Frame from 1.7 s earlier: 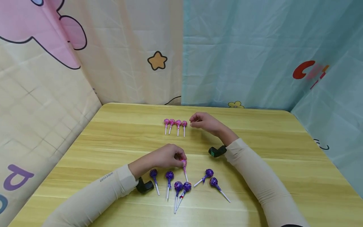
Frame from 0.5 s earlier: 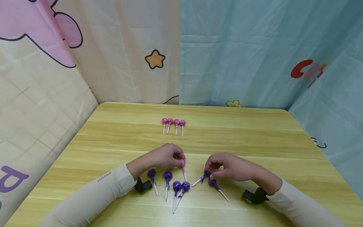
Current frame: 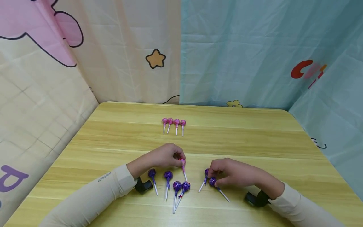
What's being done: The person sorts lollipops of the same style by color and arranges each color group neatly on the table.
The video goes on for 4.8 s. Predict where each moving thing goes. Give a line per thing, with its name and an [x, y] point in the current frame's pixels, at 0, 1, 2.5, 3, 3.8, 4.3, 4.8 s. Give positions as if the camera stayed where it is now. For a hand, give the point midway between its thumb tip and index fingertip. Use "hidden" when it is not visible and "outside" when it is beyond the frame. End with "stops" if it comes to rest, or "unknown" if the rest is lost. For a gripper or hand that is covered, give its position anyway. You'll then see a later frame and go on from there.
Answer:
pink lollipop: [184, 169] [184, 169] [182, 157] [184, 139] [189, 126] stops
purple lollipop: [218, 188] [217, 177] stops
left hand: [182, 166] [182, 166] [181, 151] [184, 134] [189, 122] [190, 123] [189, 125]
right hand: [211, 184] [214, 171] stops

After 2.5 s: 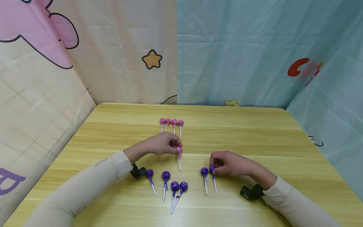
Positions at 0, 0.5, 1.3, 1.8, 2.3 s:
pink lollipop: [179, 157] [182, 139] [187, 125] stops
left hand: [179, 152] [181, 134] [187, 121] [188, 123] [187, 125]

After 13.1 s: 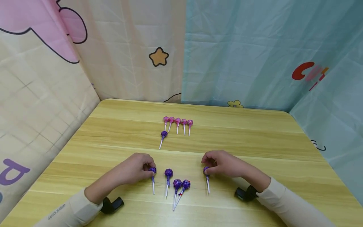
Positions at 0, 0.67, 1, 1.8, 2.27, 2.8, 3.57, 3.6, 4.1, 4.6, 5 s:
purple lollipop: [153, 178] [153, 178] [153, 178] [156, 160] [161, 145] [166, 137] [169, 136] stops
left hand: [152, 175] [153, 174] [152, 175] [154, 155] [160, 140] [166, 131] [169, 131] [169, 131] [171, 132] stops

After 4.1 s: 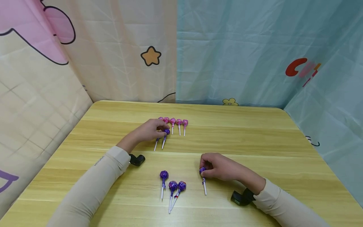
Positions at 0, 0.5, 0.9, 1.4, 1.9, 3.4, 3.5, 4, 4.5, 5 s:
left hand: [166, 133] [166, 134] [166, 134] [166, 134] [165, 135] [165, 141] [165, 143] [165, 161] [167, 173] [165, 178]

